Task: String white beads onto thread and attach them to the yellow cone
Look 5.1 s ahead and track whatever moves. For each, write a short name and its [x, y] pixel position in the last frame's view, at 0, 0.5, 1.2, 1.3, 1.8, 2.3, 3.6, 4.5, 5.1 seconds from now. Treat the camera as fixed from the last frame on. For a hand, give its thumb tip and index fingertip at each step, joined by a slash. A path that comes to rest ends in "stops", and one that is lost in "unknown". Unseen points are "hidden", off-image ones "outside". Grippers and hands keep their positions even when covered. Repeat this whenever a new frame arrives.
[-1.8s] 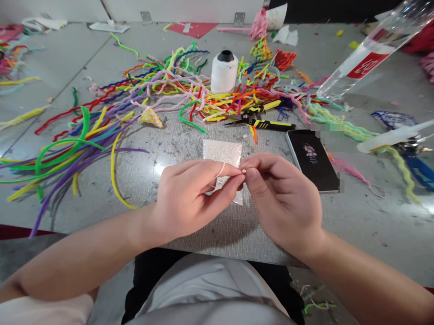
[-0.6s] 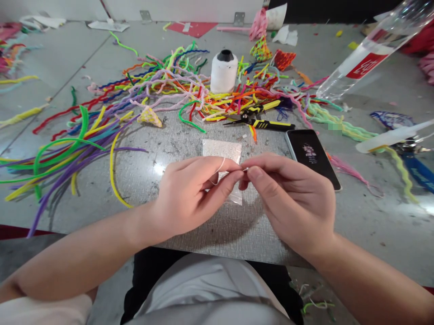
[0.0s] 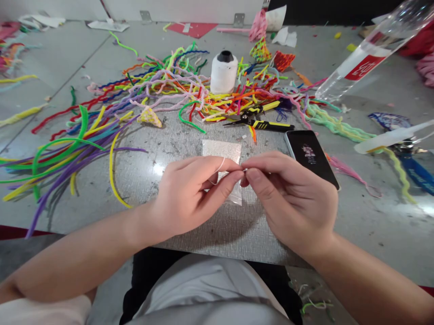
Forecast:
left hand: [239, 175]/[240, 176] [238, 175]/[239, 176] [237, 175]/[239, 177] [237, 175]/[238, 177] [237, 175]/[240, 174] [241, 179]/[241, 181] [240, 178]/[234, 183] [234, 164]/[235, 178] [236, 166]/[236, 178]
right hand: [249, 171]/[238, 173] [246, 171]/[238, 172] [248, 172]/[234, 174] [247, 172]/[233, 173] [245, 173]/[233, 186] [249, 178]/[247, 192] [254, 176]/[252, 186] [245, 165]/[243, 172] [250, 164]/[244, 171]

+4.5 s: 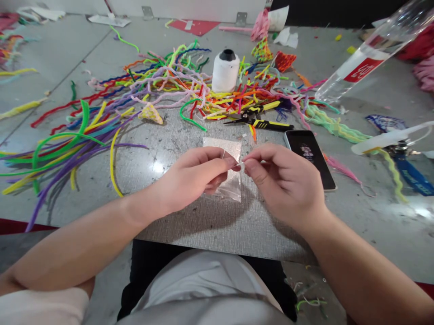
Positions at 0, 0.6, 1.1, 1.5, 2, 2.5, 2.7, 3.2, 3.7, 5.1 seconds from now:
white thread: [224, 155] [224, 155] [221, 151] [217, 148] [218, 148] [219, 150] [218, 148] [212, 143] [219, 149] [198, 127]
left hand: [235, 161]/[235, 174] [237, 163]/[237, 174] [232, 167]/[231, 171] [226, 165]/[225, 169] [229, 160]/[224, 171] [231, 163]/[222, 174] [228, 162]/[222, 171] [223, 157]/[213, 165] [231, 164]/[224, 173] [217, 143]/[195, 154]
right hand: [246, 162]/[243, 169] [250, 161]/[244, 167] [257, 157]/[250, 161] [270, 149]/[264, 155] [234, 176]/[230, 171] [230, 170]/[230, 170] [235, 171]/[235, 178] [251, 164]/[250, 172] [232, 173]/[231, 171] [260, 162]/[263, 169]

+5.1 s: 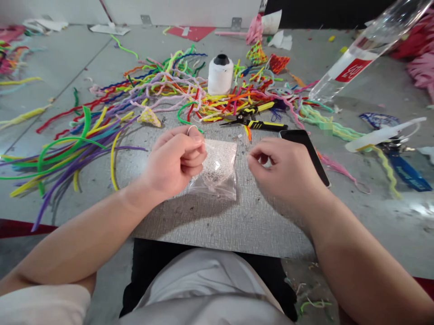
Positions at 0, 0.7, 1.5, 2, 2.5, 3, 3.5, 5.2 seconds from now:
white thread: [192, 129] [203, 141] [212, 151] [195, 131] [212, 151] [214, 152] [186, 128] [206, 139]
left hand: [209, 144]/[189, 154] [216, 158]/[206, 165] [225, 167]/[214, 173] [206, 145]/[196, 151] [225, 160]/[220, 170] [221, 149]/[223, 165] [172, 106]/[187, 113] [223, 147]/[222, 152]
right hand: [254, 161]/[256, 167] [228, 170]/[227, 179] [225, 169]/[230, 171] [266, 143]/[268, 147] [233, 164]/[236, 173] [252, 153]/[253, 162] [279, 129]/[286, 135] [267, 113]/[275, 117]

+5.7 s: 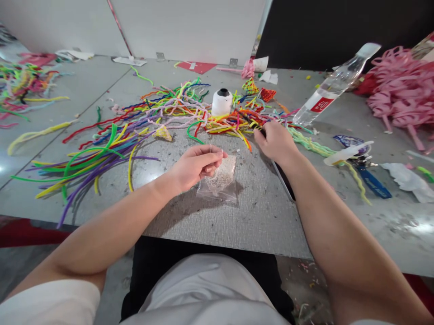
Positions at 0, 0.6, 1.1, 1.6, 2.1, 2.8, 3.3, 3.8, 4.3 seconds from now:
yellow and black pliers: [256, 126] [233, 156] [221, 161] [225, 162] [238, 169] [233, 175] [239, 166] [240, 161] [242, 158]
white thread: [211, 149] [199, 138] [196, 141] [197, 140] [191, 130] [198, 139] [196, 139] [198, 148] [198, 151]
left hand: [225, 157]/[222, 160] [214, 132]/[215, 145] [215, 138]/[211, 152] [213, 135]/[209, 154] [199, 135]/[206, 126] [205, 158]/[215, 139] [212, 139]/[211, 140] [205, 134]/[201, 138] [208, 136]/[201, 141]
right hand: [254, 132]/[261, 138] [233, 166]/[247, 171] [219, 185]/[235, 182] [214, 183]/[229, 163] [242, 192]/[254, 193] [239, 196]/[247, 197] [240, 188]/[245, 194] [236, 181]/[247, 189] [231, 177]/[249, 183]

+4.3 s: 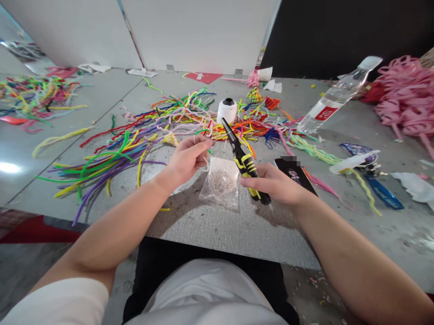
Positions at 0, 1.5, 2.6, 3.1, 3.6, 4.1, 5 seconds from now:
yellow and black pliers: [245, 165] [243, 170] [243, 168] [234, 178] stops
left hand: [214, 143]/[207, 147] [212, 140]/[204, 145] [213, 142]/[205, 145] [209, 136]/[199, 143] [207, 136]/[198, 143] stops
right hand: [236, 182]/[253, 188] [237, 188]/[247, 194] [232, 187]/[252, 190] [228, 198]/[242, 207] [224, 193]/[242, 208] [223, 192]/[244, 205] [223, 191]/[245, 201]

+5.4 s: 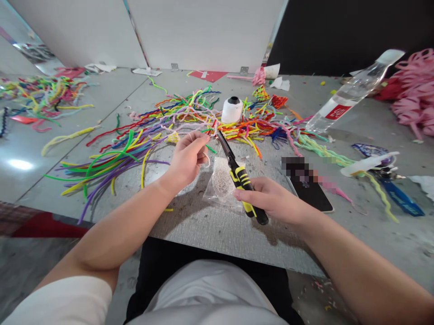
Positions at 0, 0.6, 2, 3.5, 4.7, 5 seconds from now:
yellow and black pliers: [239, 177] [240, 178] [259, 159] [249, 171] stops
white thread: [206, 156] [206, 157] [209, 159] [221, 164] [220, 161] [219, 160]
left hand: [209, 137]/[201, 143] [211, 136]/[201, 143] [215, 142]/[207, 147] [240, 177]/[231, 178] [241, 174]/[230, 175] [240, 173]/[229, 175]
right hand: [229, 194]/[251, 203] [229, 195]/[252, 202] [251, 171]/[270, 179] [264, 156]/[269, 179] [249, 172]/[247, 174] [252, 174]/[251, 173]

